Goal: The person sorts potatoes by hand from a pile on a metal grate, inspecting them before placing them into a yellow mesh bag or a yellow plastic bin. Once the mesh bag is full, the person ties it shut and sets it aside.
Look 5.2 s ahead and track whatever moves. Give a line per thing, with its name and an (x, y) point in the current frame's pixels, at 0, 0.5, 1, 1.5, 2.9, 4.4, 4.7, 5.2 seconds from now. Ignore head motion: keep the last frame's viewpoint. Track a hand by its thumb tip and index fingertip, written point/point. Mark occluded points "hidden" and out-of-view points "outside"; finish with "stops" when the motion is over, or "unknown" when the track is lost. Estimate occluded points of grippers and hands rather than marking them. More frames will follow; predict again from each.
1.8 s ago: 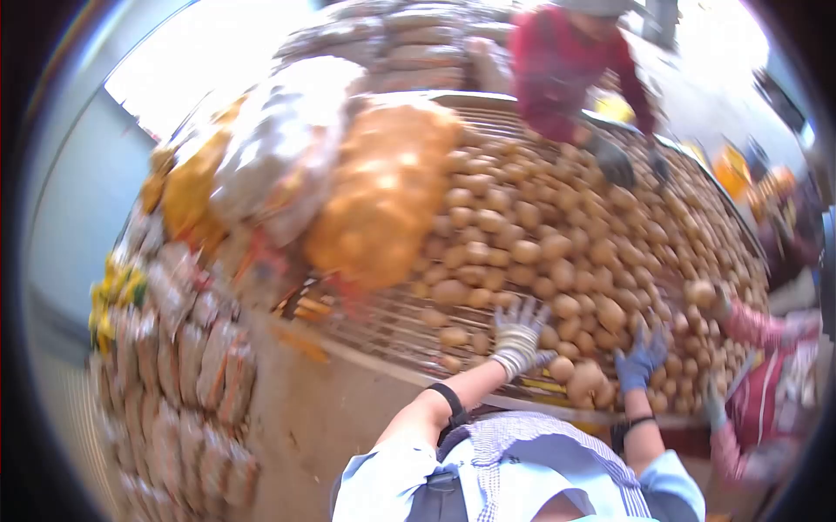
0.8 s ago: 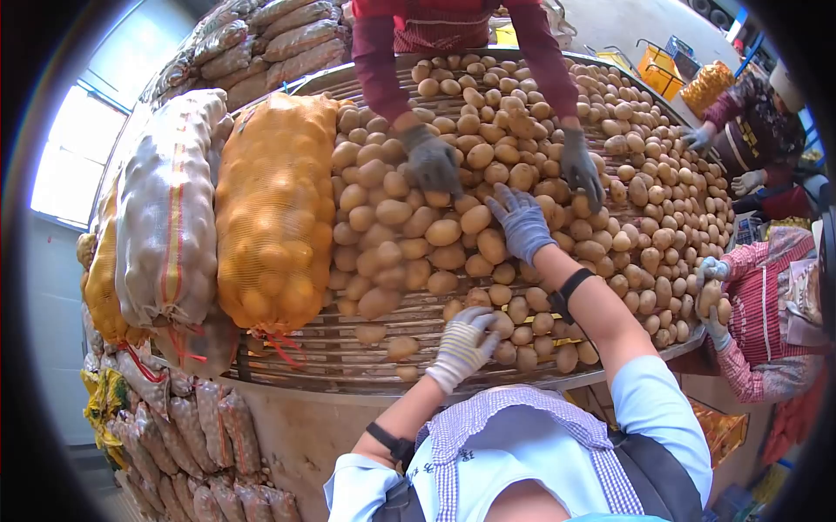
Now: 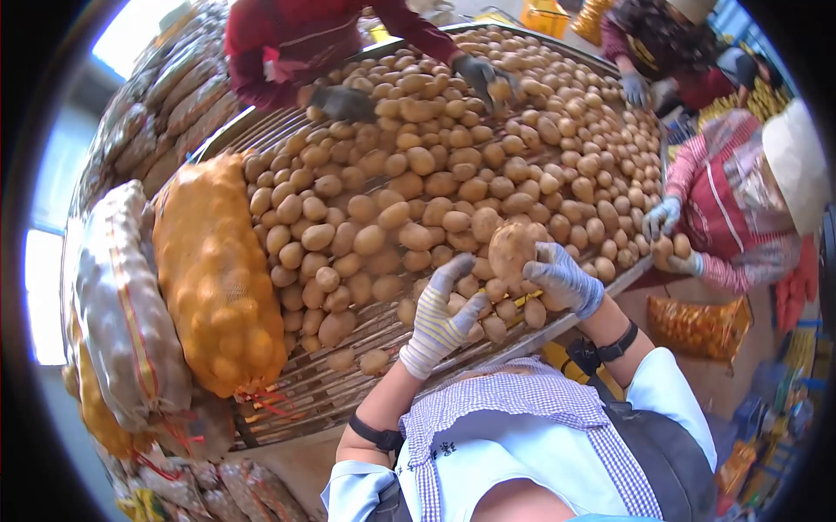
large knobby potato: (516, 251) (592, 340) (676, 441) hidden hidden hidden hidden hidden
reddish-brown oval potato: hidden hidden hidden hidden (460, 235) (488, 321) (507, 348) (587, 347)
tan oval potato: hidden hidden hidden hidden hidden hidden (480, 359) (529, 344)
left hand: (483, 300)/(470, 262) (561, 332)/(573, 315) (553, 366)/(557, 360) (479, 340)/(479, 324) (428, 312)/(423, 300) (499, 338)/(475, 290) (490, 318)/(496, 320) (522, 320)/(530, 304)
right hand: (521, 273)/(503, 260) (594, 353)/(582, 325) (667, 440)/(664, 438) (515, 322)/(523, 292) (469, 246)/(458, 221) (488, 352)/(473, 304) (502, 379)/(496, 325) (599, 356)/(567, 325)

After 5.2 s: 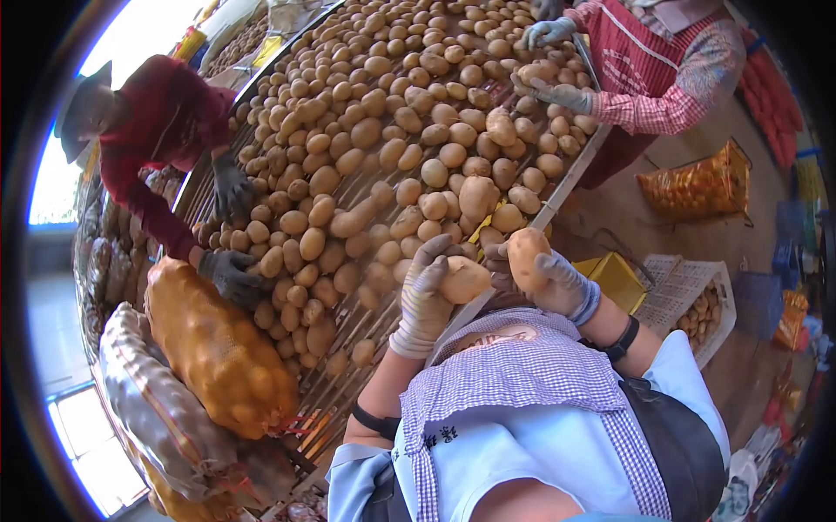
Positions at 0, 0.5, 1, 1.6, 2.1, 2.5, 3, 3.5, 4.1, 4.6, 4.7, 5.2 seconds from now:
reddish-brown oval potato: (528, 258) (548, 271) (525, 271) (587, 273) (603, 296) (608, 310) (614, 313) hidden hidden hidden hidden hidden
tan oval potato: (464, 279) (493, 264) (485, 278) (550, 254) hidden hidden hidden hidden hidden hidden hidden hidden
pale oval potato: hidden hidden hidden hidden hidden hidden hidden hidden hidden (292, 248) (294, 238) (329, 267)
left hand: (440, 259)/(450, 239) (507, 285)/(481, 236) (463, 240)/(480, 240) (530, 262)/(524, 228) (608, 329)/(618, 273) (616, 318)/(613, 293) (620, 276)/(621, 294) (564, 259)/(568, 261) (408, 311)/(408, 303) (319, 266)/(299, 254) (319, 250)/(300, 235) (319, 264)/(327, 252)
right hand: (540, 263)/(501, 243) (574, 270)/(524, 248) (552, 261)/(497, 256) (590, 295)/(563, 249) (574, 316)/(599, 265) (608, 331)/(597, 297) (615, 314)/(625, 288) (698, 294)/(693, 290) (370, 218)/(356, 183) (352, 217)/(337, 206) (375, 207)/(361, 195) (329, 196)/(310, 181)

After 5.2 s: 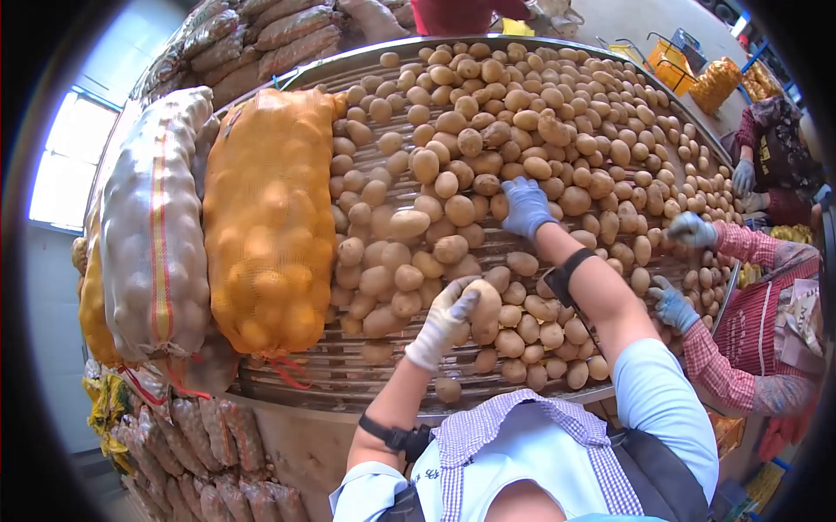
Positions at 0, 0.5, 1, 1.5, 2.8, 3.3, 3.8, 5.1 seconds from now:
pale oval potato: (481, 303) (495, 357) (585, 435) (616, 460) (609, 466) outside hidden hidden
smooth golden potato: (503, 206) (553, 349) (616, 431) (624, 471) hidden hidden hidden hidden
left hand: (476, 293)/(478, 278) (478, 354)/(496, 320) (577, 405)/(577, 393) (591, 419)/(593, 416) (595, 483)/(608, 454) (577, 452)/(582, 448) (528, 393)/(536, 378) (544, 334)/(527, 274)
right hand: (508, 221)/(504, 190) (579, 343)/(533, 325) (649, 421)/(615, 420) (636, 471)/(626, 454) (609, 472)/(592, 453) outside/(606, 517) (567, 384)/(575, 366) (525, 235)/(524, 226)

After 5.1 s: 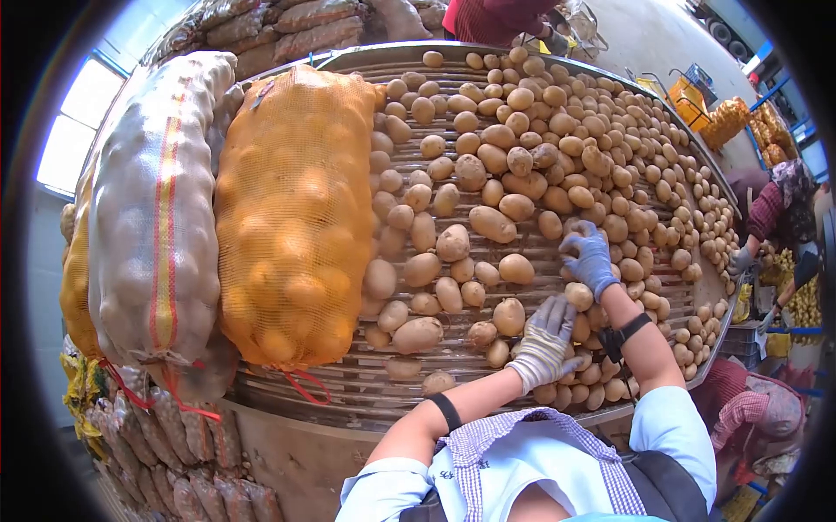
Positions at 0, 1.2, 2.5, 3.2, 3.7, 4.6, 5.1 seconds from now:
small oval potato: (579, 296) (493, 363) (612, 439) (624, 449) (604, 465) hidden hidden
large pear-shaped potato: (492, 224) (540, 251) (635, 475) (641, 508) (625, 498) hidden hidden
left hand: (579, 357)/(571, 300) (496, 334)/(502, 328) (636, 414)/(640, 415) (645, 439)/(647, 437) (633, 448)/(626, 454) (614, 460)/(611, 462) (570, 396)/(571, 382)
right hand: (563, 259)/(564, 251) (537, 270)/(531, 239) (637, 495)/(640, 454) (655, 516)/(649, 486) (637, 505)/(632, 484) outside/(616, 520) (619, 391)/(627, 377)

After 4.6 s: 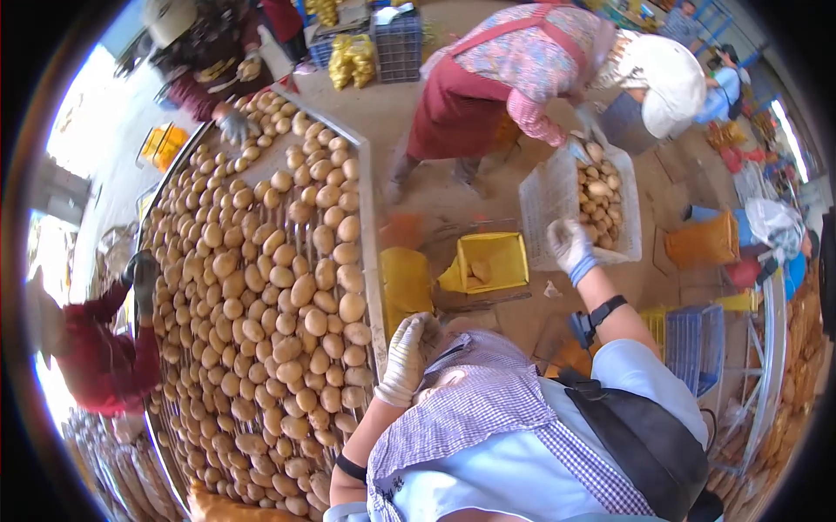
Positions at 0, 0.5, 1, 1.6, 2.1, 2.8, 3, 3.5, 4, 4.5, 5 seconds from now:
pale lumpy potato: hidden hidden (204, 366) (216, 396) (310, 394) (389, 342) (401, 344) (413, 338) (428, 302) (425, 318) (431, 315)
left hand: (415, 320)/(425, 316) (331, 401)/(319, 399) (348, 423)/(311, 439) (333, 429)/(306, 439) (328, 407)/(295, 388) (381, 363)/(363, 328) (421, 342)/(395, 314) (396, 319)/(404, 305) (366, 308)/(367, 301) (434, 343)/(411, 316) (414, 312)/(409, 310)
right hand: (565, 219)/(562, 220) (323, 344)/(312, 331) (214, 368)/(196, 359) (219, 397)/(207, 387) (324, 409)/(287, 368) (394, 356)/(373, 326) (401, 345)/(383, 312) (407, 344)/(387, 304) (410, 323)/(413, 281) (413, 344)/(411, 297) (424, 340)/(422, 291)

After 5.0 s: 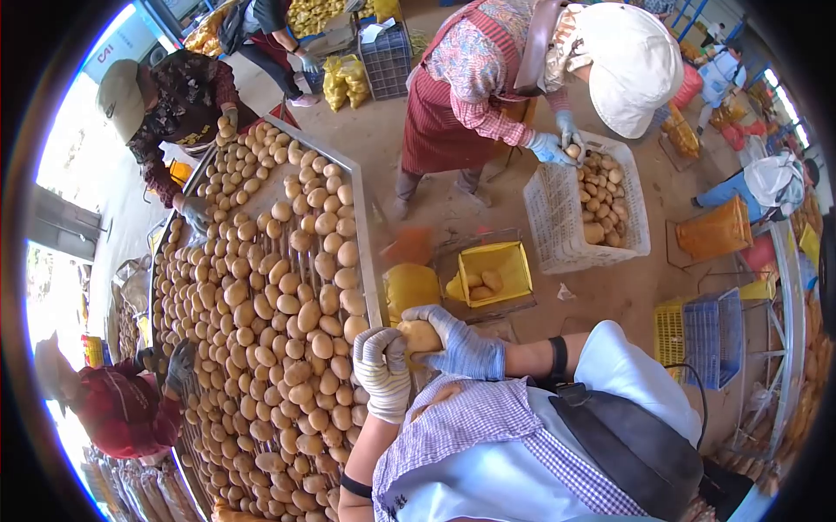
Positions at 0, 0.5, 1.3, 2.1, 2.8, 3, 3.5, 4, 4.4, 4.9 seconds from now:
pale lumpy potato: (418, 337) (455, 290) (438, 328) (465, 316) hidden hidden hidden hidden hidden hidden
round tan potato: hidden hidden hidden hidden (346, 338) (320, 362) (345, 372) (475, 282) hidden hidden
left hand: (400, 336)/(395, 334) (421, 330)/(416, 318) (437, 320)/(425, 295) (411, 325)/(421, 319) (347, 419)/(350, 410) (334, 423)/(336, 413) (381, 382)/(327, 356) (400, 367)/(382, 343) (352, 412)/(335, 406) (341, 452)/(331, 454)
right hand: (415, 361)/(408, 314) (472, 269)/(437, 288) (449, 298)/(420, 320) (470, 285)/(450, 310) (354, 340)/(335, 334) (308, 347)/(307, 353) (347, 375)/(330, 348) (476, 274)/(466, 279) (354, 409)/(321, 402) (297, 379)/(276, 366)

